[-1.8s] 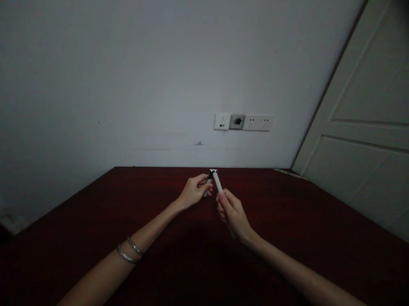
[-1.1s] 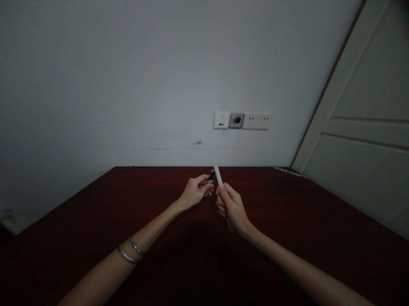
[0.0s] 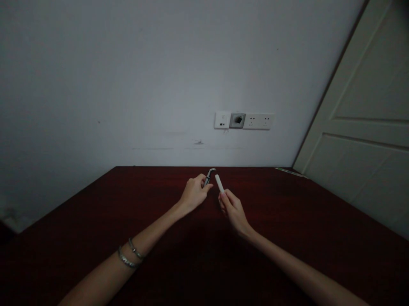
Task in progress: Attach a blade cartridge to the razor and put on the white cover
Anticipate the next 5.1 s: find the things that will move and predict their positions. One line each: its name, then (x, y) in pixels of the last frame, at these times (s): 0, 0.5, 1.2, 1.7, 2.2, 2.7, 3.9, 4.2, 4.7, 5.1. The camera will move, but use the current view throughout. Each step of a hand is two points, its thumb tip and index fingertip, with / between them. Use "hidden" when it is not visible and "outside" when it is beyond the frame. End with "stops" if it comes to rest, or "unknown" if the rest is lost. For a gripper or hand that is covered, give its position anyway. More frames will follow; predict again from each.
gray and black razor handle: (207, 181) (208, 182) (204, 176) (201, 175) (202, 177) (203, 177) (205, 182) stops
white toothbrush: (226, 203) (225, 193) (231, 199) (220, 218) (218, 222) stops
green and black blade cartridge: hidden hidden hidden hidden hidden hidden (224, 202) (224, 203) (216, 186) (213, 185)
left hand: (213, 186)/(211, 185) (213, 186)/(212, 186) (208, 178)/(208, 178) (206, 175)/(205, 176) (207, 177)/(206, 177) (207, 178)/(206, 179) (210, 182)/(210, 181) stops
right hand: (221, 191)/(221, 199) (222, 189)/(220, 197) (227, 193)/(222, 201) (218, 218)/(210, 216) (212, 224)/(206, 220) (213, 224)/(206, 223) (227, 204)/(226, 206) (228, 204)/(227, 206) (220, 186)/(219, 188) (216, 183)/(214, 186)

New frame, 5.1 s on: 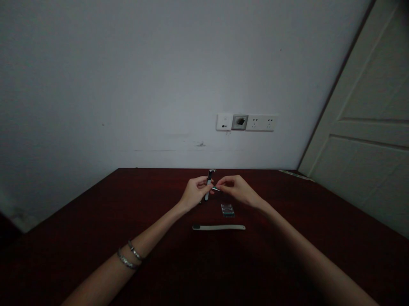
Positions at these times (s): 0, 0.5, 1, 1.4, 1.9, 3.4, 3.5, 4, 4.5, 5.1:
green and black blade cartridge: (215, 189) (212, 183) (218, 170) (215, 169) (212, 170) (211, 175) stops
left hand: (215, 186)/(214, 182) (211, 180)/(210, 178) (211, 178)/(207, 176) (216, 190)/(211, 184) (218, 193)/(212, 189) (218, 192)/(208, 201) (218, 192)/(209, 201) (216, 190)/(208, 200) stops
right hand: (218, 187)/(216, 190) (219, 189)/(211, 188) (224, 170)/(222, 171) (220, 169)/(220, 170) (217, 170)/(217, 171) (219, 175)/(214, 177) stops

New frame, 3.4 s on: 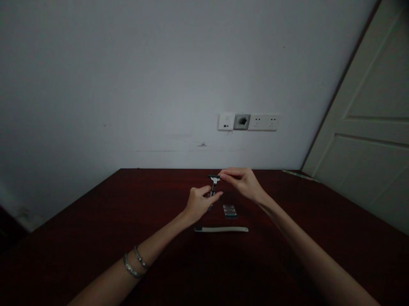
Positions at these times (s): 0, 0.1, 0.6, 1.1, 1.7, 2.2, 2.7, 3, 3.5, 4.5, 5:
gray and black razor handle: (212, 191) (212, 191) (211, 190) (211, 190) (211, 190) (204, 184) (205, 185) (209, 190) (211, 204) (210, 208) (210, 208)
green and black blade cartridge: (213, 176) (214, 176) (213, 176) (213, 174) (212, 176) (204, 165) (203, 168) (207, 175) (209, 192) hidden hidden
green and black blade cartridge: (200, 202) (200, 202) (200, 202) (200, 202) (200, 202) (200, 202) (200, 202) (200, 202) (200, 201) (208, 192) (213, 192)
left hand: (221, 194)/(210, 203) (221, 194)/(211, 203) (218, 191)/(210, 202) (219, 191)/(211, 202) (218, 190)/(212, 200) (211, 180)/(209, 185) (209, 180)/(212, 182) (205, 186)/(204, 192) (204, 207)/(196, 201) (208, 198)/(209, 189) (213, 199)/(217, 189)
right hand: (221, 176)/(217, 178) (221, 177)/(216, 179) (220, 176)/(215, 178) (221, 175)/(216, 177) (221, 177)/(214, 179) (223, 174)/(220, 175) (204, 196)/(209, 200) (208, 199)/(214, 206) (211, 212)/(214, 208) (216, 189)/(219, 195) (215, 188)/(217, 194)

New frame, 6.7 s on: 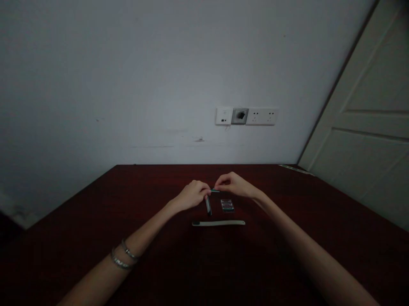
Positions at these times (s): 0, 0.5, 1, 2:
green and black blade cartridge: (215, 190) (226, 199) (227, 204) hidden
left hand: (209, 191)/(208, 199) (209, 190)/(207, 194) (207, 189)/(203, 197) (193, 173)/(193, 180)
right hand: (216, 189)/(215, 191) (228, 196)/(226, 199) (230, 203)/(227, 205) (205, 203)/(209, 201)

